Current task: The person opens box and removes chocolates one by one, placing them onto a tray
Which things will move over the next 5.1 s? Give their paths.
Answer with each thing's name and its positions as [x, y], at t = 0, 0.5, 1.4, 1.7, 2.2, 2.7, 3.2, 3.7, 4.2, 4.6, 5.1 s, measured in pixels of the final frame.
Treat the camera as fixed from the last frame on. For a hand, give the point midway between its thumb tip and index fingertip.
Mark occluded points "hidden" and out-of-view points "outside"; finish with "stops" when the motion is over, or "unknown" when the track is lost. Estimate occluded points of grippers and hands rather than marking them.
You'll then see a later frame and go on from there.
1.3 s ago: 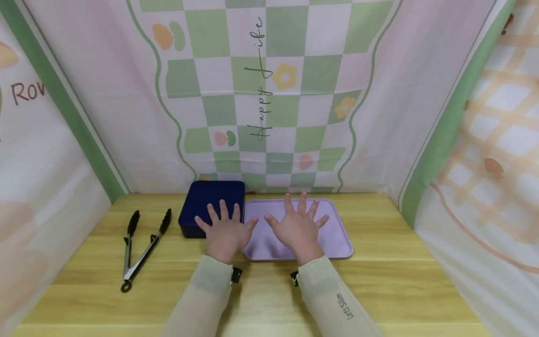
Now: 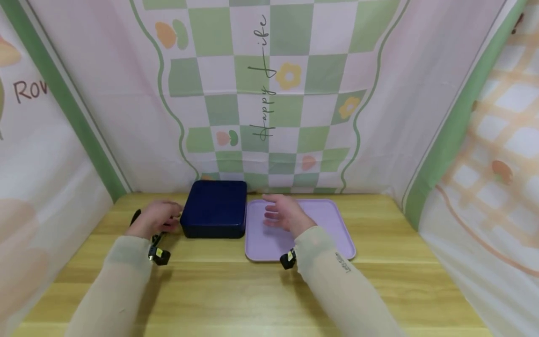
navy square box lid: [215, 202] [214, 202] [215, 202] [215, 203] [215, 204] [216, 204] [213, 207] [212, 221] [206, 237] [199, 263] [200, 276]
left hand: [193, 208] [195, 211] [195, 211] [195, 210] [196, 210] [195, 211] [194, 207] [192, 214] [185, 228] [176, 255] [180, 268]
right hand: [278, 198] [256, 205] [255, 209] [255, 209] [253, 213] [256, 215] [257, 214] [257, 217] [253, 233] [245, 258] [248, 284]

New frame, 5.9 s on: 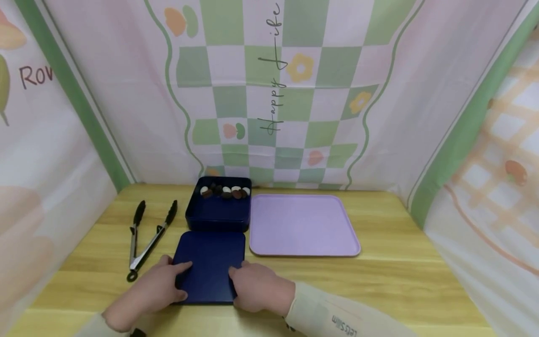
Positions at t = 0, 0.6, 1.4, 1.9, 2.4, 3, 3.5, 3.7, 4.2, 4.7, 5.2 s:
black and steel tongs: [147, 239] [147, 239] [147, 239] [147, 239] [147, 239] [147, 239] [147, 239] [152, 237] [152, 233] [146, 227] [133, 214]
left hand: [201, 280] [201, 279] [201, 279] [201, 279] [201, 279] [198, 264] [155, 242] [157, 248] [152, 240] [137, 235] [116, 213]
right hand: [244, 285] [268, 264] [342, 241] [341, 253] [342, 254] unknown

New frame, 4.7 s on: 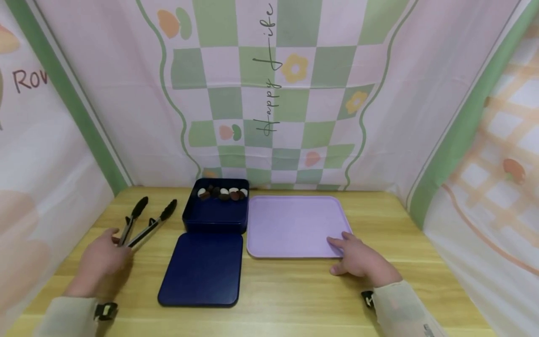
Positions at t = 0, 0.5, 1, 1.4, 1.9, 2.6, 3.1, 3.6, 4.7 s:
black and steel tongs: [138, 230] [125, 218] [113, 217] [113, 216] [110, 213] [103, 201] [130, 187] [170, 185] [191, 189]
left hand: [134, 238] [111, 216] [108, 200] [112, 199] [109, 202] [94, 190] [122, 177] [164, 174] [187, 180]

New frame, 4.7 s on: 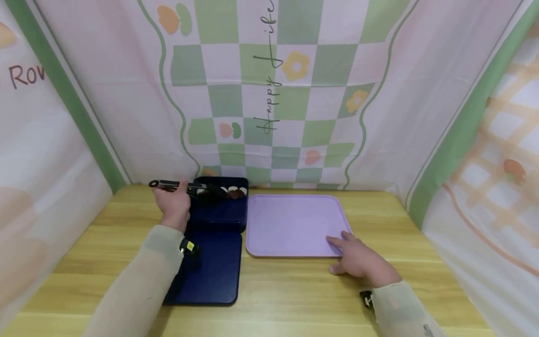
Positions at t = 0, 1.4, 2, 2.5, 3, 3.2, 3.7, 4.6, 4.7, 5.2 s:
black and steel tongs: [190, 188] [185, 187] [208, 170] [236, 178] [249, 181] [251, 181] [251, 181] [203, 158] [197, 159] [192, 170]
dark oval chocolate: hidden [228, 190] [249, 185] [258, 198] stops
left hand: [186, 178] [175, 177] [204, 156] [242, 162] [260, 169] [263, 170] [264, 170] [210, 145] [204, 147] [200, 158]

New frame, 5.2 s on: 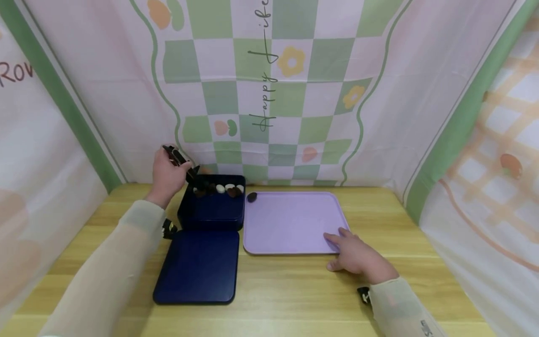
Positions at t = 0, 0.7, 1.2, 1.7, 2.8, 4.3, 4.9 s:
black and steel tongs: [187, 169] [189, 174] [182, 175] [175, 181] [180, 177] [251, 184] [251, 183]
brown rectangular chocolate: [200, 193] hidden hidden [207, 203] [224, 189] [277, 198] [275, 198]
left hand: [195, 157] [197, 162] [188, 162] [176, 166] [179, 165] [254, 175] [252, 169]

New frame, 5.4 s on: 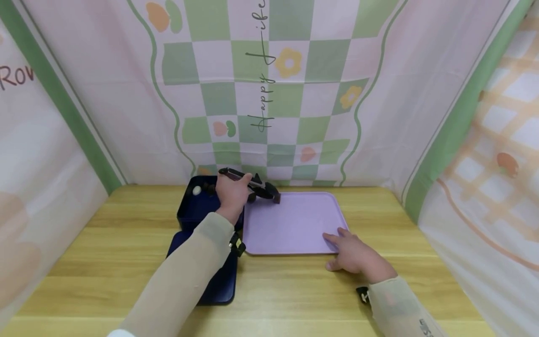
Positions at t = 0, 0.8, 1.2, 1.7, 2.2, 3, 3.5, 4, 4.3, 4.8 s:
black and steel tongs: [250, 183] [216, 166] [204, 167] [192, 167] [193, 173] [194, 175] [194, 176] [195, 176] [187, 175] [187, 179]
left hand: [254, 172] [214, 152] [204, 154] [195, 158] [199, 164] [200, 166] [203, 170] [204, 169] [189, 162] [189, 167]

